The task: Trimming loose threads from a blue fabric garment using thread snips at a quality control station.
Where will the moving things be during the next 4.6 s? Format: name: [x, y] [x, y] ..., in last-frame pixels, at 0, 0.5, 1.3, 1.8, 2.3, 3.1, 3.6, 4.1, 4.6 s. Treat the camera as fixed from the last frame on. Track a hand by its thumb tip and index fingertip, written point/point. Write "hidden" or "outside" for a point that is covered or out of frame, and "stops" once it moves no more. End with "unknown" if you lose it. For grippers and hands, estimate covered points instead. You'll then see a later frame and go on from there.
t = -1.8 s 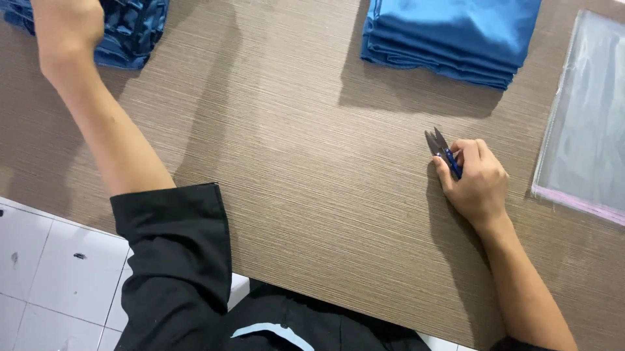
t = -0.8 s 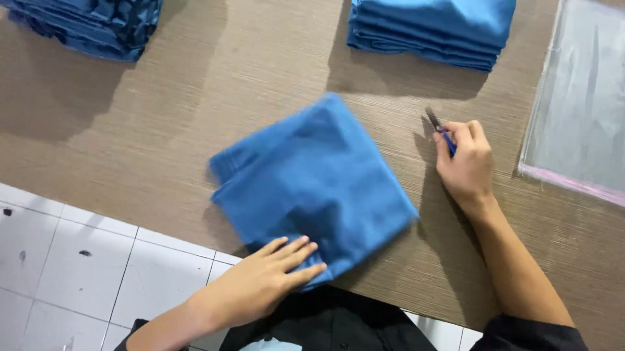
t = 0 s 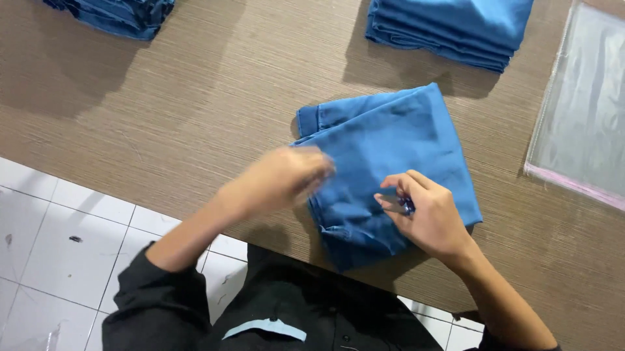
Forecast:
blue-handled thread snips: [402, 204] [377, 211] [407, 168] outside [563, 167] [518, 157] [542, 131] [554, 145] [495, 123]
blue fabric garment: [386, 175] [393, 176] [382, 179] [422, 167] [413, 168] [356, 149] [357, 142] [389, 142] [391, 143]
left hand: [320, 197]/[335, 185] [331, 141]/[326, 137] [346, 107]/[355, 121] [337, 127]/[336, 124] [335, 135]/[310, 109] [287, 80]/[282, 54] [279, 83]/[278, 48] [225, 41]/[230, 40] [298, 86]/[290, 88]
right hand: [376, 200]/[379, 190] [353, 203]/[362, 186] [397, 168]/[415, 128] outside [542, 169]/[558, 156] [495, 163]/[506, 161] [532, 132]/[542, 129] [527, 140]/[544, 134] unknown

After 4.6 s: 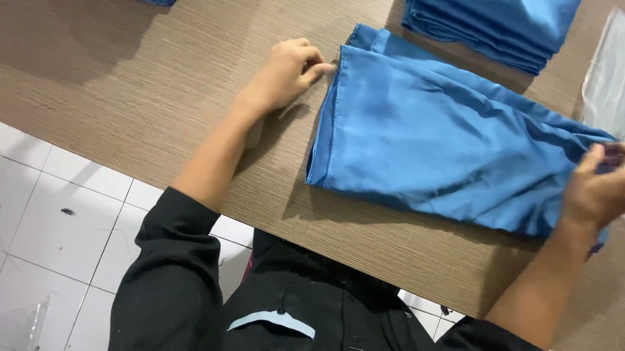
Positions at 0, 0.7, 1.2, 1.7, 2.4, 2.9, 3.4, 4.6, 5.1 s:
blue-handled thread snips: [529, 127] [433, 80] [386, 55] [394, 54] [388, 53] [384, 56] [355, 69] [345, 64] [347, 61]
blue fabric garment: [416, 138] [434, 142] [439, 135] [444, 126] [442, 118] [441, 121] [438, 120] [445, 125] [449, 133]
left hand: [330, 71]/[319, 73] [344, 72]/[342, 49] [349, 53]/[352, 39] [344, 50]/[345, 33] [355, 48]/[357, 39] [347, 49]/[336, 50] [335, 46]/[330, 47] [338, 47]/[331, 56] [333, 53]/[332, 60]

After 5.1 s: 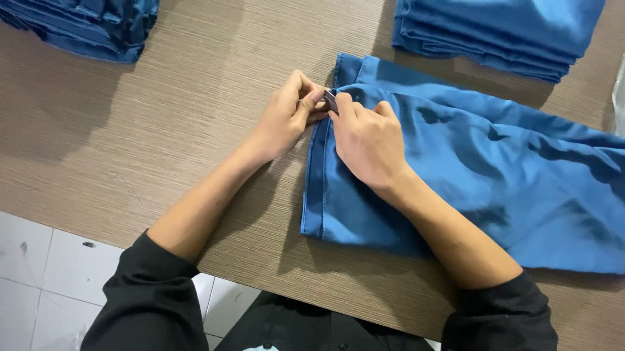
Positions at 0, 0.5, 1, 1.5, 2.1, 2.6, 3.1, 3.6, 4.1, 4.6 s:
blue-handled thread snips: [332, 102] [334, 101] [354, 106] [344, 112] [339, 108] [350, 102] [327, 106] [323, 102] stops
left hand: [316, 91]/[317, 96] [313, 89]/[315, 93] [273, 53]/[276, 65] [326, 97]/[329, 91] [315, 85]/[311, 92] [322, 93]/[319, 93] [311, 84]/[310, 87] [303, 87]/[307, 89] [291, 91]/[302, 89] [298, 81]/[301, 87]
right hand: [335, 109]/[341, 112] [337, 110]/[344, 111] [343, 106]/[346, 105] [335, 110]/[334, 103] [331, 116]/[334, 102] [342, 109]/[352, 100] [328, 116]/[339, 109] [327, 110]/[343, 116] stops

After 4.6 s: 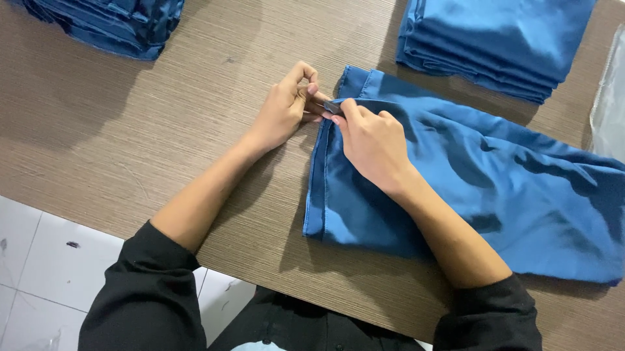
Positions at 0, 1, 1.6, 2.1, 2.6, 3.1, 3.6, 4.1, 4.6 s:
blue-handled thread snips: [332, 107] [368, 103] [358, 106] [342, 110] [337, 109] [337, 112] [341, 112] [357, 111] [364, 111]
left hand: [310, 87]/[313, 92] [308, 79]/[312, 77] [327, 101]/[322, 101] [319, 102]/[316, 101] [319, 100]/[317, 102] [322, 100]/[320, 103] [305, 80]/[307, 85] [291, 66]/[290, 41] [323, 96]/[315, 91]
right hand: [336, 115]/[351, 119] [360, 103]/[361, 104] [355, 109]/[360, 101] [339, 122]/[348, 106] [336, 116]/[343, 116] [333, 122]/[344, 114] [335, 117]/[346, 114] [347, 114]/[353, 101] [361, 108]/[360, 89]

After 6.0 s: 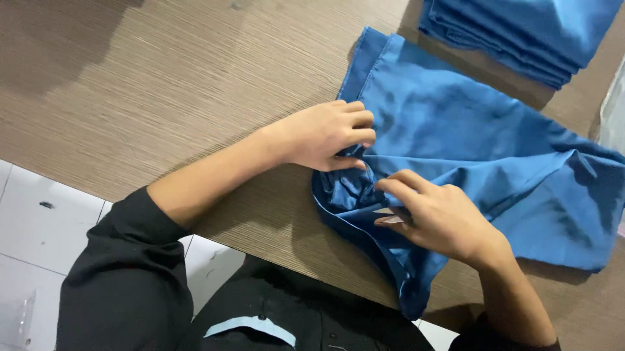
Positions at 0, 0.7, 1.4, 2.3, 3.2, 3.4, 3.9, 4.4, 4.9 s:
blue-handled thread snips: [398, 216] [409, 207] [392, 273] [367, 276] [385, 218] [378, 214] [376, 214] stops
blue fabric garment: [454, 166] [446, 165] [444, 171] [441, 172] [442, 173] [443, 173] stops
left hand: [365, 171]/[362, 145] [343, 188]/[359, 146] [348, 180]/[367, 145] [343, 217]/[341, 209] [356, 191]/[370, 199] [363, 195]/[376, 199] [363, 188]/[371, 197] [365, 189]/[371, 197] [369, 185]/[377, 191]
right hand: [378, 231]/[374, 201] [390, 207]/[387, 175] [382, 280]/[397, 271] [390, 267]/[357, 248] [380, 229]/[391, 229] [381, 224]/[382, 224] [383, 221]/[379, 223] [385, 218]/[376, 220] [387, 217]/[378, 221]

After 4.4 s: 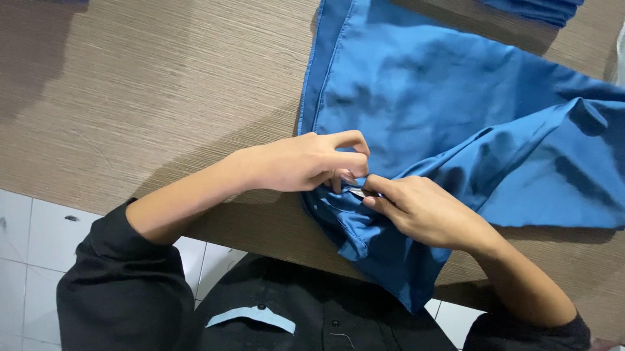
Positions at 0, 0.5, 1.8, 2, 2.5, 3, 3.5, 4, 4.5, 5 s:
blue-handled thread snips: [365, 193] [365, 191] [418, 184] [402, 194] [421, 238] [402, 211] [393, 175] [381, 173] stops
left hand: [346, 172]/[351, 181] [349, 168]/[355, 173] [349, 170]/[356, 167] [356, 178]/[366, 170] [362, 186]/[368, 165] [368, 181]/[370, 180] [364, 153]/[359, 157] [364, 150]/[360, 150] [359, 140]/[356, 145] [347, 115]/[346, 123]
right hand: [374, 200]/[366, 203] [376, 198]/[368, 203] [416, 193]/[412, 180] [411, 194]/[390, 160] [411, 240]/[403, 229] [397, 214]/[384, 191] [389, 188]/[397, 182] [387, 179]/[388, 182] [380, 182]/[382, 182] [381, 181]/[383, 181]

